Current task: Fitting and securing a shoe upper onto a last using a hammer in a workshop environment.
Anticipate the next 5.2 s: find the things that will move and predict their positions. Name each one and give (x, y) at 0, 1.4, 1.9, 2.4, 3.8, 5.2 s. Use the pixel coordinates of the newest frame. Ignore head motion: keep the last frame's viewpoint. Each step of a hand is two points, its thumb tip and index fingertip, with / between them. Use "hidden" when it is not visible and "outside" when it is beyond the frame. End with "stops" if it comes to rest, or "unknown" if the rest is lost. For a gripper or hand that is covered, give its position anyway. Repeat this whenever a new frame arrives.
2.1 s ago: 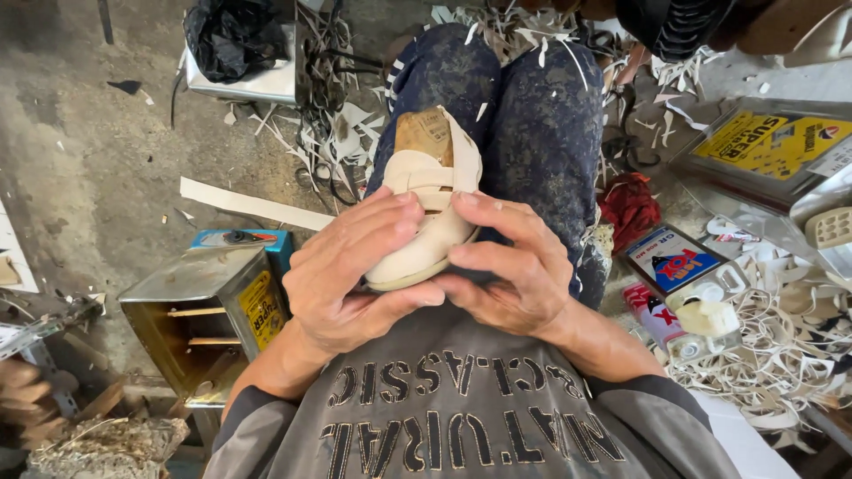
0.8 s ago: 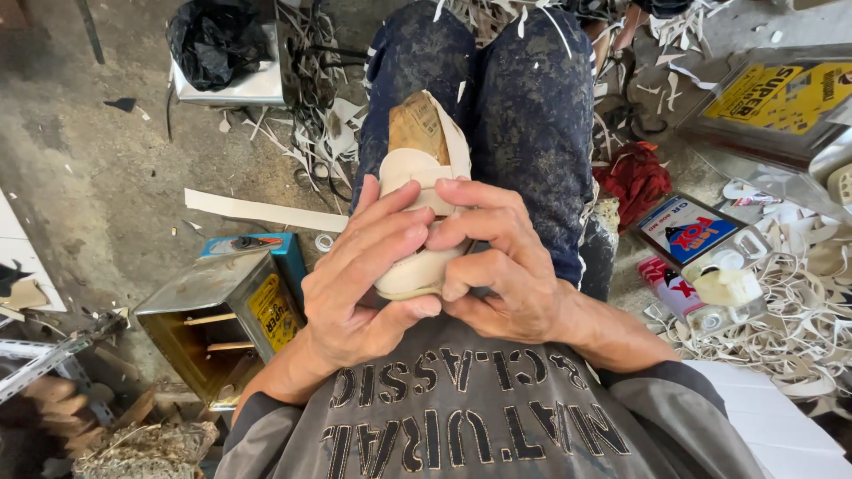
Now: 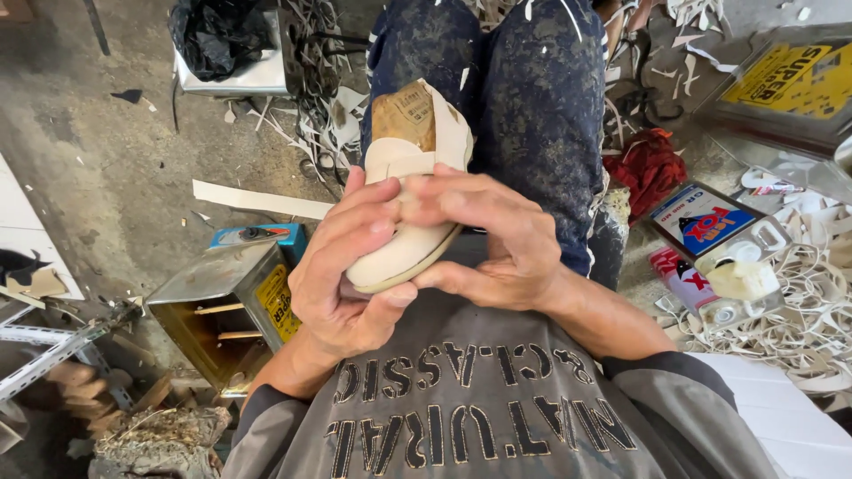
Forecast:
cream shoe on a wooden last: (413, 186) (421, 193) (401, 199) (416, 169) (438, 119) (430, 117)
left hand: (403, 291)/(387, 231) (434, 297)/(427, 252) (346, 310)/(344, 268) (409, 255)/(388, 215) (397, 195)/(384, 168) (408, 177)/(389, 147)
right hand: (418, 286)/(451, 193) (451, 295)/(487, 209) (432, 254)/(454, 155) (420, 255)/(438, 215) (445, 181)/(469, 138) (418, 179)/(427, 111)

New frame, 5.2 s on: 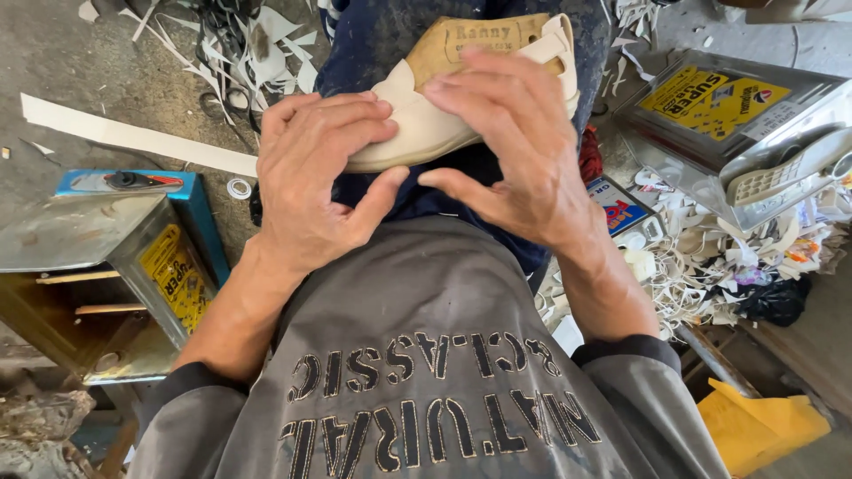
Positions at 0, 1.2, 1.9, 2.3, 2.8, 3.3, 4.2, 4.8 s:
cream shoe on a wooden last: (446, 96) (456, 99) (454, 99) (456, 98) (466, 103) (468, 96) (465, 184) (448, 70)
left hand: (409, 165)/(388, 124) (430, 174)/(425, 136) (435, 159)/(417, 111) (438, 159)/(420, 116) (437, 164)/(418, 123) (435, 162)/(418, 122) (485, 220)/(517, 170) (414, 60)/outside
right hand: (419, 168)/(443, 87) (444, 94)/(484, 106) (454, 165)/(467, 131) (445, 151)/(475, 140) (482, 163)/(527, 46) (488, 155)/(547, 68) unknown

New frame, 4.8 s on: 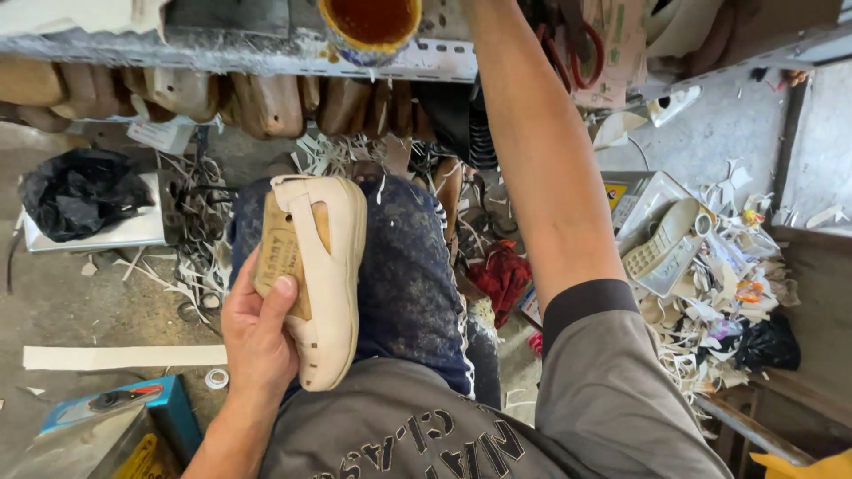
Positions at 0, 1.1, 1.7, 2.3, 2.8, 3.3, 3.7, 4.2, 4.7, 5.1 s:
cream shoe on a wooden last: (317, 273) (294, 259) (324, 245) (335, 263) stops
dark metal cobbler's hammer: hidden hidden (471, 289) (456, 346) (443, 360) (451, 346) (452, 348) (448, 338) (445, 338) (451, 315)
left hand: (286, 278)/(268, 238) (266, 254)/(252, 219) (306, 246)/(302, 223) (315, 245)/(306, 228) (320, 243)/(310, 230) (319, 247)/(308, 234) (316, 247)/(302, 228) (322, 249)/(300, 228) stops
right hand: outside outside (441, 287)/(439, 272) (419, 340)/(427, 310) (404, 350)/(412, 331) (399, 341)/(398, 322) (402, 346)/(403, 323) (400, 335)/(399, 317) (402, 337)/(404, 314) (394, 325)/(393, 310)

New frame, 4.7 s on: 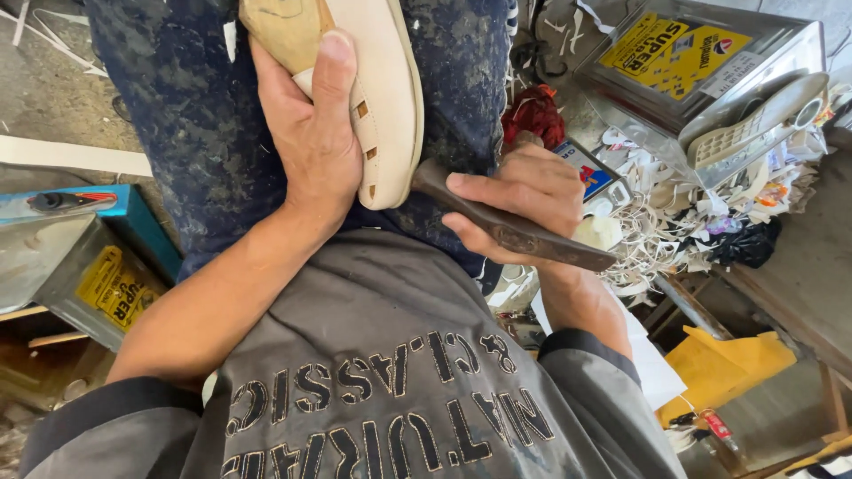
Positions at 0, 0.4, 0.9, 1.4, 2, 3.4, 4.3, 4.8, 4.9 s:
cream shoe on a wooden last: (359, 77) (358, 76) (350, 60) (345, 62) (347, 63) (345, 28) (351, 27) (357, 32) (358, 30)
dark metal cobbler's hammer: (514, 228) (533, 198) (513, 210) (530, 179) (527, 180) (527, 151) (549, 84) (537, 123) (548, 97)
left hand: (330, 43)/outside (336, 51)/outside (330, 46)/outside (336, 53)/outside (341, 63)/(294, 1) (343, 65)/outside (342, 64)/outside (353, 65)/(317, 0) (349, 68)/(318, 4)
right hand: (449, 213)/(457, 180) (442, 196)/(442, 172) (448, 194)/(460, 163) (438, 173)/(431, 152) (449, 169)/(449, 148) (449, 137)/(459, 105) (443, 111)/(444, 79) (456, 117)/(453, 89) (448, 97)/(448, 67)

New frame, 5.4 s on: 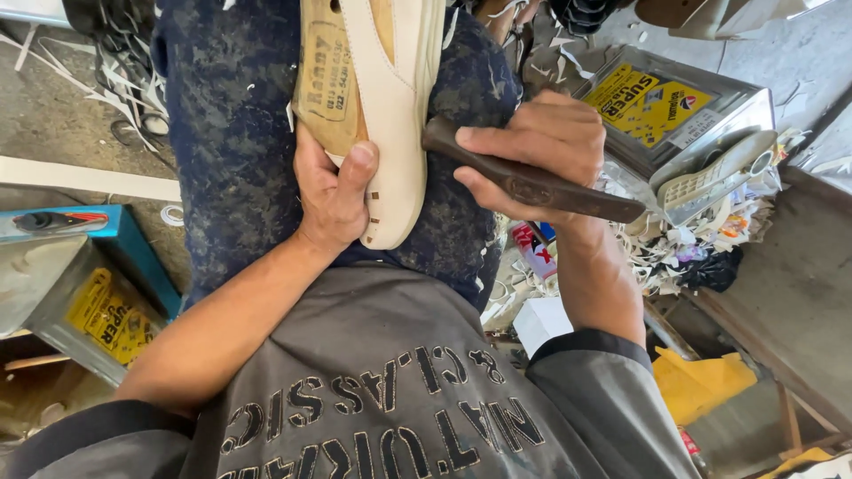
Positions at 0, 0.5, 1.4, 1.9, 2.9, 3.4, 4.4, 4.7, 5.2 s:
cream shoe on a wooden last: (373, 104) (383, 134) (375, 172) (376, 176) (373, 152) (377, 147) (408, 161) (441, 170) (450, 182)
dark metal cobbler's hammer: (532, 184) (570, 183) (510, 219) (522, 219) (514, 209) (533, 194) (707, 190) (585, 262) (602, 259)
left hand: (364, 147)/(333, 81) (371, 199)/(324, 132) (351, 151)/(327, 70) (373, 149)/(326, 66) (370, 139)/(325, 55) (374, 141)/(335, 57) (402, 196)/(382, 89) (436, 136)/(437, 108) (442, 173)/(442, 131)
right hand: (457, 167)/(462, 140) (480, 189)/(481, 158) (440, 197)/(445, 180) (453, 212)/(459, 183) (450, 182)/(460, 156) (458, 163)/(469, 137) (597, 179)/(608, 126) (530, 228)/(548, 196) (514, 225)/(524, 207)

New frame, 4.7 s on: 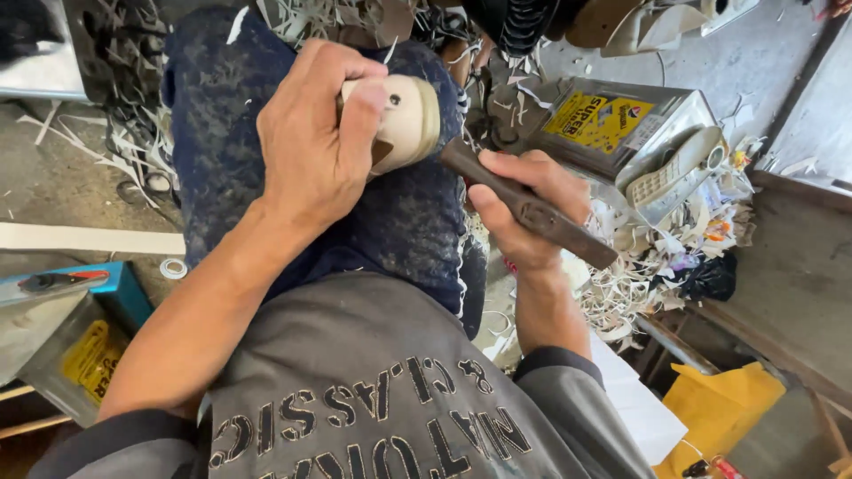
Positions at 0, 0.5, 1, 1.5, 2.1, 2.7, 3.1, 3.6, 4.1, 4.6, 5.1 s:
cream shoe on a wooden last: (383, 126) (395, 142) (393, 152) (376, 155) (353, 160) (344, 133) (338, 140) (340, 136) (335, 131) (330, 131) (340, 131)
dark metal cobbler's hammer: (532, 210) (541, 196) (527, 224) (535, 211) (552, 201) (496, 250) (501, 208) (488, 244) (480, 235) (465, 220) (466, 153)
left hand: (367, 83)/(376, 81) (382, 125)/(385, 105) (383, 151)/(386, 131) (384, 172)/(385, 153) (273, 141)/(324, 141) (335, 127)/(329, 110) (332, 138)/(321, 109) (335, 133)/(297, 79) (331, 142)/(291, 76) (333, 151)/(292, 80) (336, 155)/(295, 81)
right hand: (477, 186)/(490, 158) (459, 177)/(466, 162) (468, 204)/(477, 182) (460, 202)/(462, 176) (501, 195)/(501, 172) (444, 225)/(457, 202) (428, 207)/(430, 194) (437, 227)/(445, 205) (417, 224)/(418, 206) (398, 200)/(401, 186) (391, 175)/(397, 164)

